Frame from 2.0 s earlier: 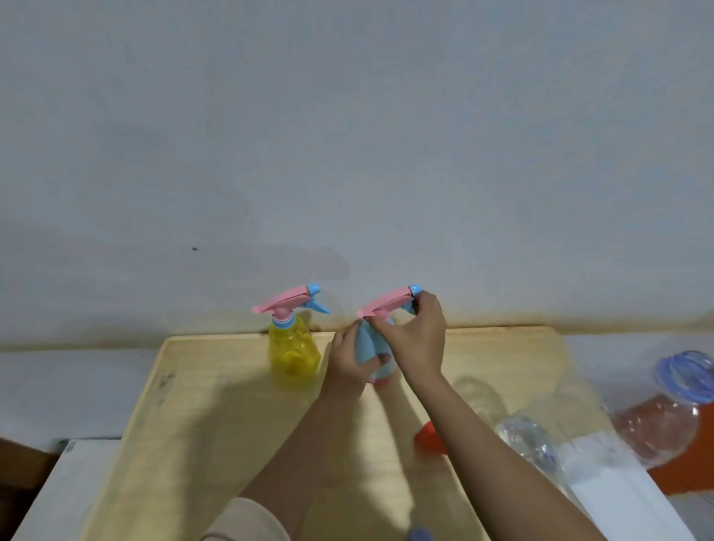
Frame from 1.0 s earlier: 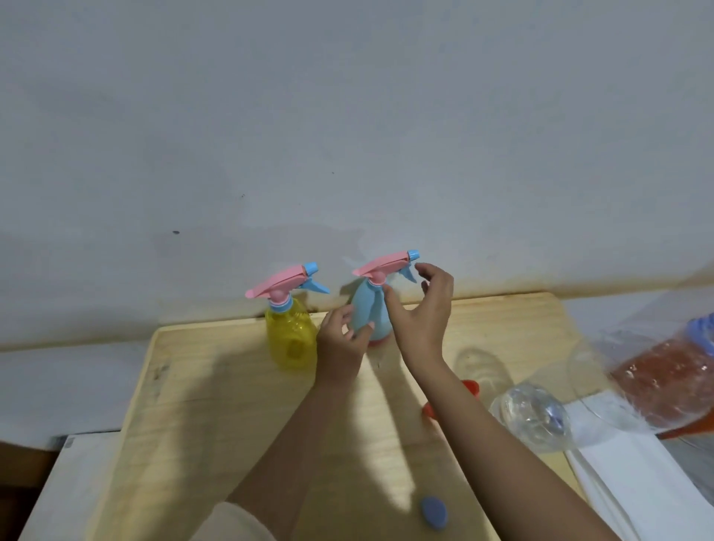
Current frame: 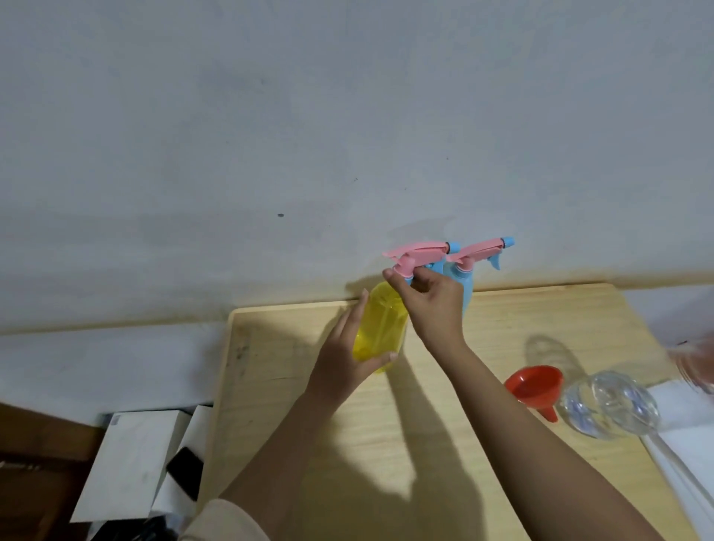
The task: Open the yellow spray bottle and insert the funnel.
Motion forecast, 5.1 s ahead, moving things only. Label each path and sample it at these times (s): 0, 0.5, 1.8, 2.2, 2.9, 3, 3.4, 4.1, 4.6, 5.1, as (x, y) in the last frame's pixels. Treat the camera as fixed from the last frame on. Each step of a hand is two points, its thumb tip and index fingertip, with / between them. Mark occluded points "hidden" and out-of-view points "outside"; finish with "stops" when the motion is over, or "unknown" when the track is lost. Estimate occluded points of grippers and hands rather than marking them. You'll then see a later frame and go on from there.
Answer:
yellow spray bottle: (380, 325) (401, 346) (412, 358) (391, 373) (410, 400) (411, 401) (411, 409) (412, 419) stops
pink and blue spray nozzle with tube: (419, 254) (439, 245) (495, 259) (600, 231) (463, 366) (458, 373) (450, 388) (452, 396) stops
red funnel: (534, 388) (534, 388) (534, 388) (534, 388) (534, 388) (534, 388) (534, 388) (541, 390) (519, 383) (446, 383)
left hand: (395, 355)/(363, 290) (414, 369)/(390, 295) (425, 393)/(398, 313) (406, 406)/(381, 333) (434, 436)/(396, 364) (435, 438)/(393, 366) (438, 441)/(392, 375) (441, 439)/(387, 378) (432, 427)/(391, 382) (434, 432)/(390, 379)
right hand: (386, 268)/(404, 297) (416, 271)/(411, 272) (451, 286)/(456, 271) (553, 243)/(549, 236) (451, 387)/(452, 377) (450, 394)/(453, 382) (448, 412)/(448, 410) (516, 388)/(574, 360) (496, 394)/(543, 355) (430, 433)/(462, 344)

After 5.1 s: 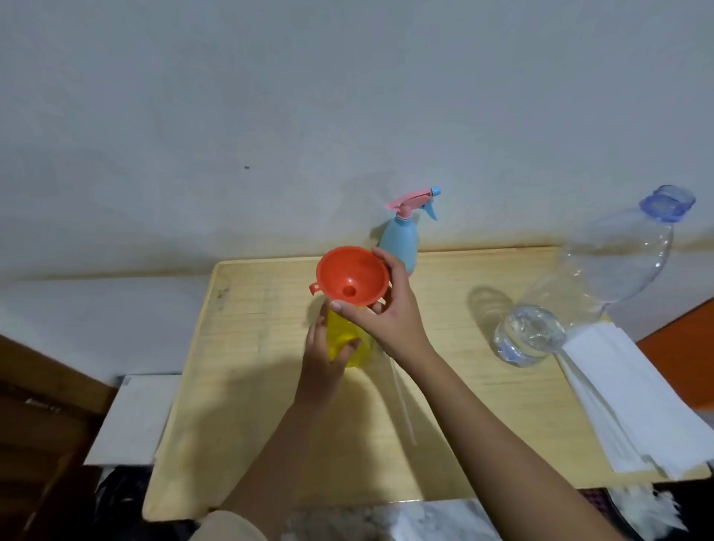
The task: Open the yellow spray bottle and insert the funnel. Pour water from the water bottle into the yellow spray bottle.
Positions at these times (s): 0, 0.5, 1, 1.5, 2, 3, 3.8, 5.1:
clear plastic water bottle: (589, 279) (589, 279) (589, 279) (593, 286) (529, 268) (526, 322) (535, 311) (538, 302)
left hand: (359, 336)/(330, 299) (361, 343)/(334, 311) (411, 372)/(371, 353) (681, 285)/(618, 209) (586, 268)/(514, 212) (446, 306)/(399, 294) (441, 308)/(398, 302) (435, 302)/(394, 295)
right hand: (331, 306)/(369, 251) (319, 309)/(360, 258) (445, 344)/(451, 311) (559, 330)/(602, 288) (526, 335)/(559, 258) (529, 358)/(500, 271) (535, 343)/(494, 263) (540, 331)/(492, 257)

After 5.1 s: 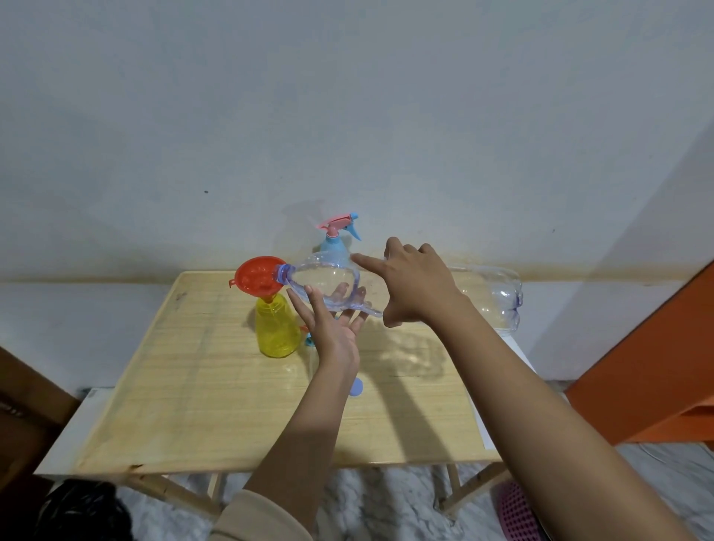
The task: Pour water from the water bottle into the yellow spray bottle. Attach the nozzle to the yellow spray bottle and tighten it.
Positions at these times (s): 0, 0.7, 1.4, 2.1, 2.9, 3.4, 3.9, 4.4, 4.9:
red funnel: (260, 277) (260, 277) (260, 277) (260, 277) (260, 277) (257, 275) (250, 271) (243, 266) (237, 264)
clear plastic water bottle: (397, 290) (385, 313) (452, 287) (455, 293) (450, 289) stops
left hand: (313, 283)/(292, 283) (345, 272)/(312, 255) (472, 275)/(451, 229) (470, 284)/(449, 240) (300, 328)/(287, 319) (274, 320)/(267, 298) (270, 317)/(264, 298) stops
right hand: (389, 307)/(356, 252) (385, 345)/(386, 267) (419, 322)/(466, 273) (437, 328)/(470, 281) (321, 311)/(333, 287) (242, 302)/(281, 251) (241, 295)/(277, 254) (242, 291)/(279, 250) (241, 289)/(279, 250)

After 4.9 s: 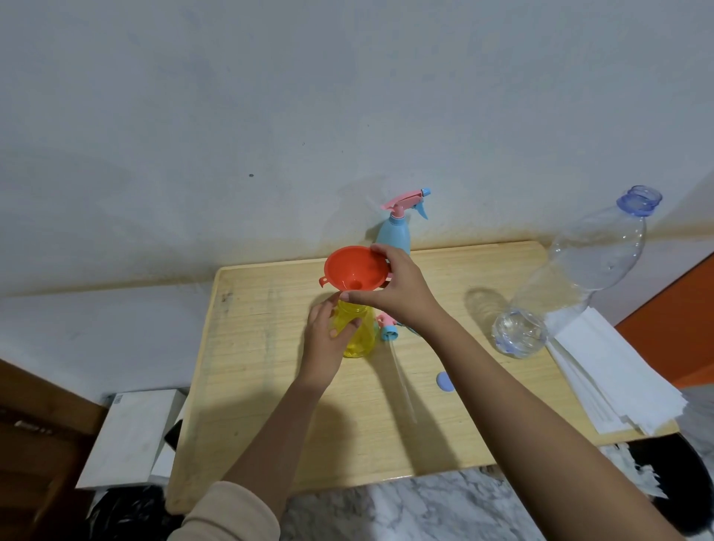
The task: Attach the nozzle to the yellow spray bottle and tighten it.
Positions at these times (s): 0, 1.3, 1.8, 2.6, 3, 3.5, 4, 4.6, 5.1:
yellow spray bottle: (354, 328) (356, 320) (358, 321) (357, 320) (356, 323) (354, 321) (358, 320) (372, 311) (369, 298)
pink and blue spray nozzle with tube: (387, 323) (387, 323) (387, 323) (400, 275) (435, 179) (378, 229) (368, 266) (393, 236) (395, 217)
red funnel: (356, 269) (450, 297) (448, 310) (448, 317) stops
left hand: (358, 315)/(346, 292) (358, 316)/(345, 291) (358, 318)/(348, 293) (356, 319)/(344, 292) (356, 318)/(345, 289) (355, 321)/(342, 288) (370, 337)/(340, 288) (384, 332)/(358, 270) (384, 319)/(353, 252)
right hand: (340, 293)/(368, 242) (432, 311)/(465, 282) (430, 309)/(452, 282) (394, 284)/(394, 291) (413, 194)/(418, 195) (359, 254)/(370, 242) (357, 288)/(356, 271) (373, 258)/(372, 253) (372, 239)/(375, 227)

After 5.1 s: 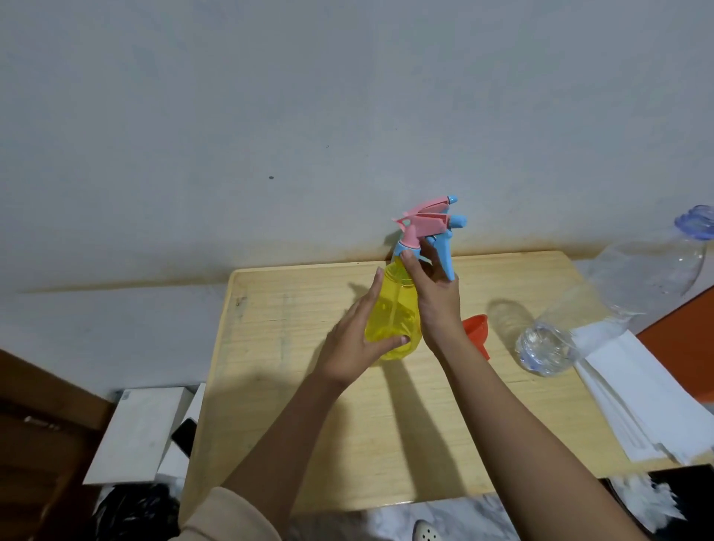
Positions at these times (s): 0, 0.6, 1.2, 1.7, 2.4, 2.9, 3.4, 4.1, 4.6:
yellow spray bottle: (394, 312) (391, 312) (395, 317) (403, 316) (401, 321) (408, 334) (415, 344) (457, 417) (435, 481)
pink and blue spray nozzle with tube: (425, 228) (410, 223) (441, 223) (437, 214) (427, 215) (443, 227) (478, 243) (496, 291) (449, 356)
left hand: (411, 336)/(381, 265) (408, 336)/(378, 261) (417, 342)/(387, 264) (421, 342)/(384, 260) (422, 343)/(384, 260) (433, 359)/(393, 270) (430, 378)/(399, 289) (495, 464)/(431, 343) (480, 517)/(399, 414)
right hand: (401, 251)/(405, 239) (400, 250)/(406, 236) (395, 248)/(407, 238) (423, 247)/(418, 228) (405, 251)/(427, 228) (409, 254)/(407, 248) (441, 252)/(435, 253) (456, 298)/(448, 307) (393, 352)/(410, 325)

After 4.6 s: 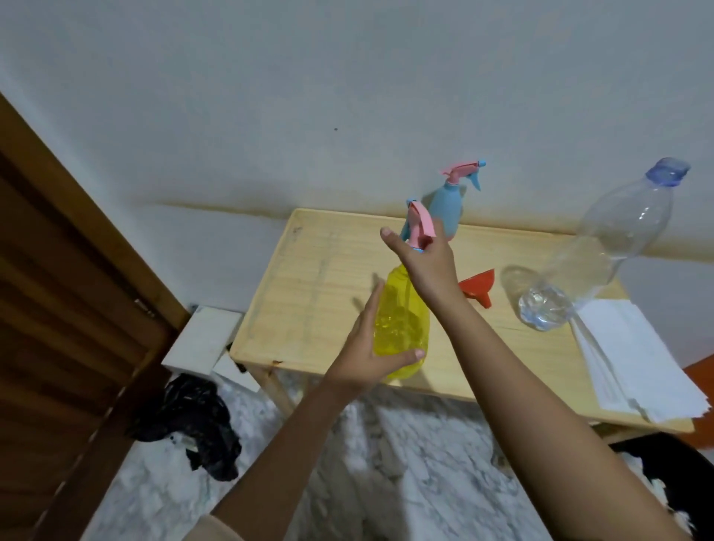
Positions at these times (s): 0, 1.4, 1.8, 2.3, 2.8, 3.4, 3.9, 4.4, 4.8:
yellow spray bottle: (400, 322) (358, 429) (345, 430) (346, 425) (340, 387) (370, 249) (386, 211) (383, 199) (381, 197)
pink and blue spray nozzle with tube: (419, 223) (344, 319) (333, 321) (324, 319) (331, 288) (381, 185) (396, 167) (395, 155) (394, 153)
left hand: (425, 349)/(385, 277) (308, 369)/(297, 366) (295, 376)/(285, 371) (288, 374)/(279, 371) (304, 345)/(313, 335) (388, 248)/(384, 217) (396, 210)/(388, 195) (391, 201)/(386, 179) (388, 192)/(381, 179)
right hand: (386, 227)/(406, 219) (340, 327)/(333, 336) (329, 325)/(322, 325) (321, 325)/(322, 333) (333, 301)/(333, 300) (363, 205)/(383, 188) (385, 175)/(406, 167) (386, 166)/(409, 160) (393, 164)/(416, 155)

